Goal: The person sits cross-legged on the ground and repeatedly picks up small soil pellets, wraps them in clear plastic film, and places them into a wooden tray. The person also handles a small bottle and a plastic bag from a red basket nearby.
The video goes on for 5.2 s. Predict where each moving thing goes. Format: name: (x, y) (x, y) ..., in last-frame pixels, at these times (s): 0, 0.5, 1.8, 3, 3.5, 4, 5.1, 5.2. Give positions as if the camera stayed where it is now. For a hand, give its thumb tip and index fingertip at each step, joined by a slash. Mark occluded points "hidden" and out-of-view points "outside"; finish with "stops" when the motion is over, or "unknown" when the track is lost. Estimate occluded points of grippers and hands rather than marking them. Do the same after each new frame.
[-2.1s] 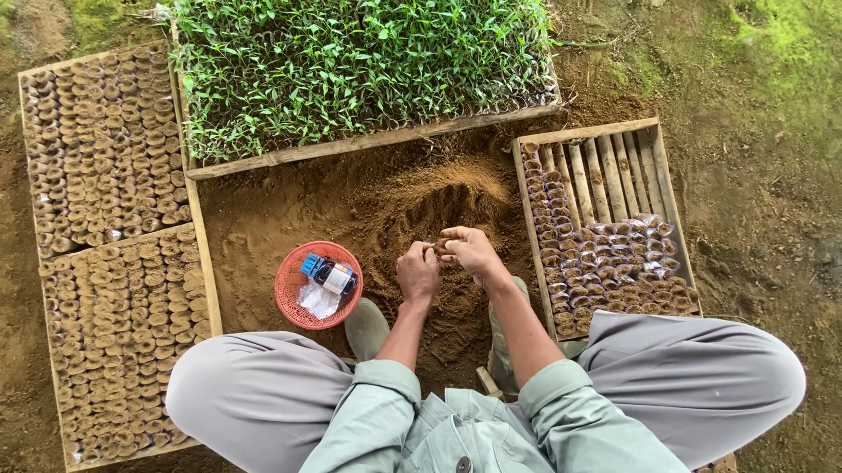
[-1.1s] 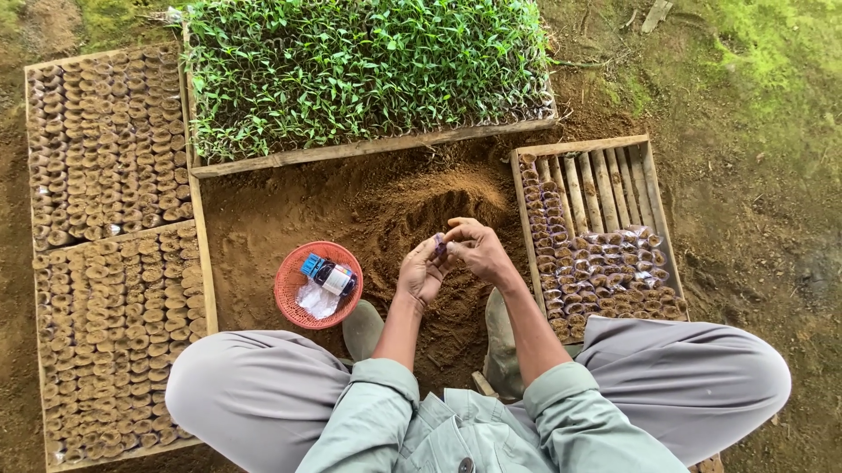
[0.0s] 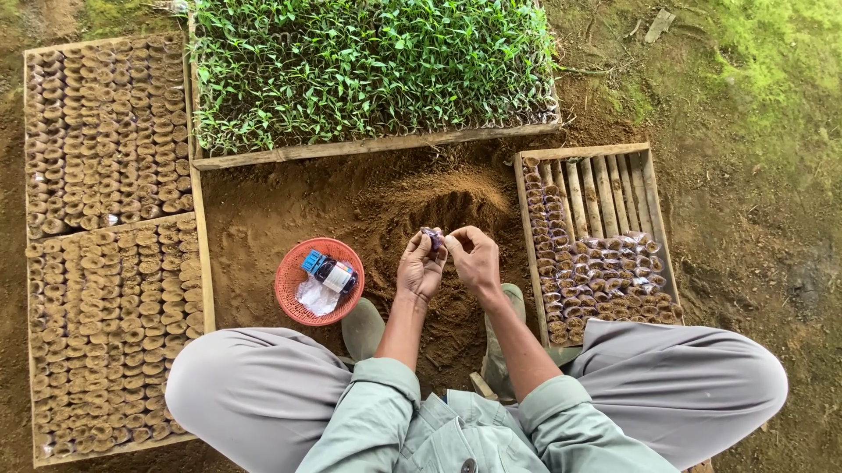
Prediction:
small clear plastic seedling bag: (433, 239) (436, 238) (451, 236) (448, 236) (439, 248) (427, 243) stops
left hand: (423, 236)/(422, 231) (427, 237)/(428, 234) (445, 240)/(436, 229) (425, 243)/(435, 244) (428, 237)/(439, 230) (412, 232)/(425, 224) stops
right hand: (448, 236)/(448, 240) (436, 248)/(438, 252) (456, 241)/(455, 245) (444, 242)/(446, 242) (444, 259)/(442, 252) (453, 246)/(460, 242) (453, 231)/(447, 227) (447, 232)/(441, 228)

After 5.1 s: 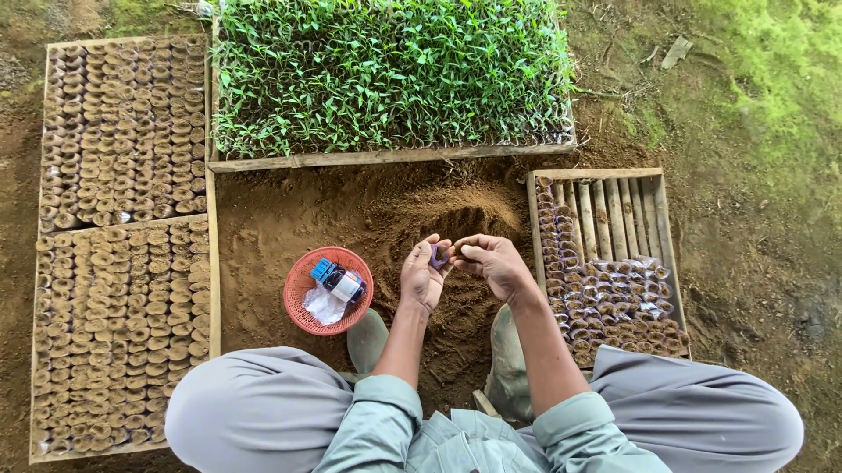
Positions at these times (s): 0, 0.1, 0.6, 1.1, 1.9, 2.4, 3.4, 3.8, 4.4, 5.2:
right hand: (463, 249)/(457, 244) (458, 250)/(451, 245) (456, 254)/(448, 246) (453, 252)/(445, 238) (443, 255)/(453, 236) (461, 264)/(461, 258) (457, 250)/(446, 243) (456, 252)/(442, 240) (444, 258)/(442, 256) (456, 252)/(441, 245)

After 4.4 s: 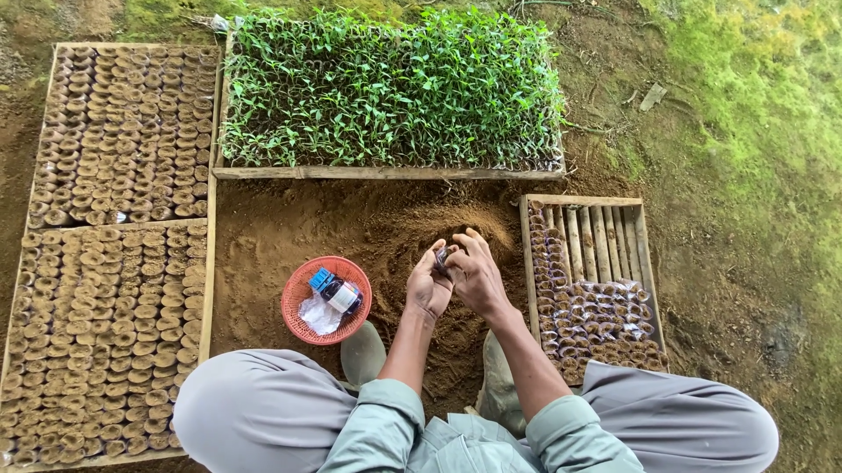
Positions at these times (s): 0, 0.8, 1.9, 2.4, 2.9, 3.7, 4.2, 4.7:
right hand: (450, 267)/(448, 265) (462, 261)/(448, 253) (450, 256)/(450, 252) (451, 262)/(450, 259) (453, 260)/(453, 260) (443, 272)/(446, 273) (475, 253)/(473, 248) (458, 260)/(448, 246)

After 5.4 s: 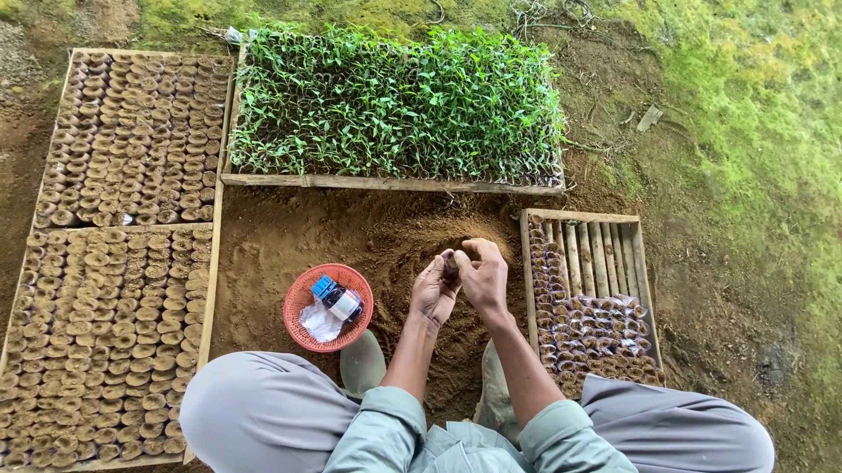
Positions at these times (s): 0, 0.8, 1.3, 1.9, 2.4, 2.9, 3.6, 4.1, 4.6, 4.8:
small clear plastic seedling bag: (450, 268) (445, 262) (441, 258) (440, 257) (445, 261) (447, 261) (446, 258) (447, 255) (459, 254) (469, 257)
left hand: (437, 257)/(447, 252) (428, 252)/(444, 247) (423, 248)/(442, 244) (424, 247)/(436, 238) (432, 251)/(442, 242) (431, 250)/(444, 241) (431, 248)/(438, 240) (431, 246)/(445, 238) (438, 242)/(459, 234) (460, 252)/(466, 239)
right hand: (458, 253)/(462, 244) (468, 258)/(470, 246) (454, 284)/(460, 280) (465, 278)/(464, 275) (457, 257)/(449, 247) (459, 253)/(458, 249) (460, 260)/(460, 249) (452, 261)/(451, 254) (468, 253)/(470, 252) (475, 253)/(476, 253)

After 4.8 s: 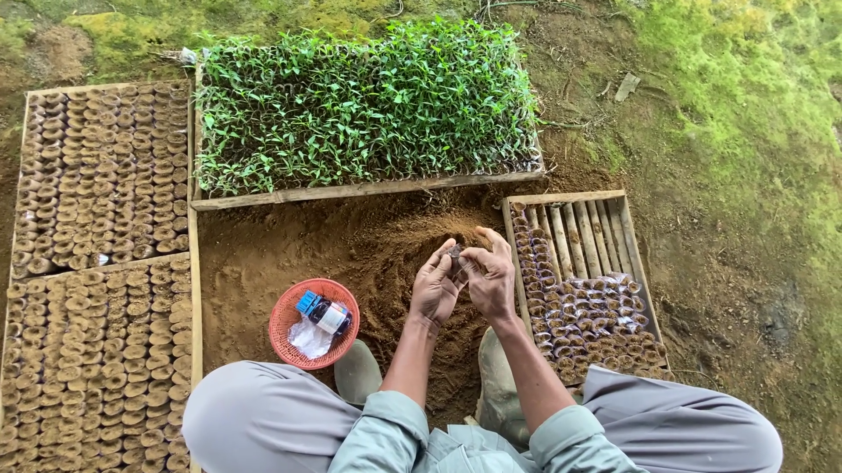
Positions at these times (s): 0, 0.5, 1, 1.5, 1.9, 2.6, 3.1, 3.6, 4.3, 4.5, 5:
small clear plastic seedling bag: (454, 260) (459, 266) (459, 268) (465, 276) (468, 278) (467, 273) (471, 273) (468, 275) (469, 279) (474, 278) (511, 249)
left hand: (445, 256)/(450, 241) (451, 260)/(451, 241) (443, 253)/(453, 239) (457, 264)/(454, 248) (462, 267)/(459, 249) (462, 267)/(467, 257) (467, 271)/(471, 262) (465, 271)/(468, 261) (463, 267)/(470, 262) (469, 267)/(476, 262) (502, 234)/(502, 239)
right hand: (459, 257)/(459, 256) (476, 258)/(478, 263) (473, 269)/(470, 266) (476, 278)/(476, 270) (476, 282)/(471, 270) (475, 276)/(485, 247) (466, 284)/(472, 244) (467, 278)/(472, 248) (482, 275)/(480, 270) (488, 272)/(483, 268) (526, 245)/(521, 242)

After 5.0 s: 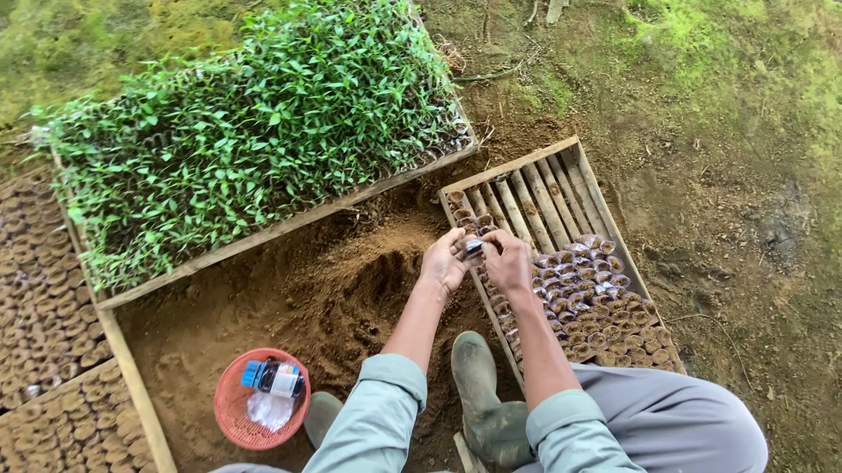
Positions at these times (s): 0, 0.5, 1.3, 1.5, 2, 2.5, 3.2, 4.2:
small clear plastic seedling bag: (471, 247) (479, 210) (478, 213) (476, 214) (475, 218) (467, 217) hidden hidden
left hand: (460, 228)/(463, 232) (455, 205)/(465, 199) (452, 220)/(470, 195) (452, 221)/(468, 195) (451, 225)/(471, 200) (441, 231)/(460, 203) (400, 323)/(396, 345) (337, 363)/(347, 357)
right hand: (483, 245)/(477, 242) (488, 208)/(483, 206) (480, 217)/(476, 213) (481, 215)/(474, 205) (474, 220)/(466, 217) (483, 214)/(471, 214) (402, 313)/(413, 322) (295, 373)/(283, 376)

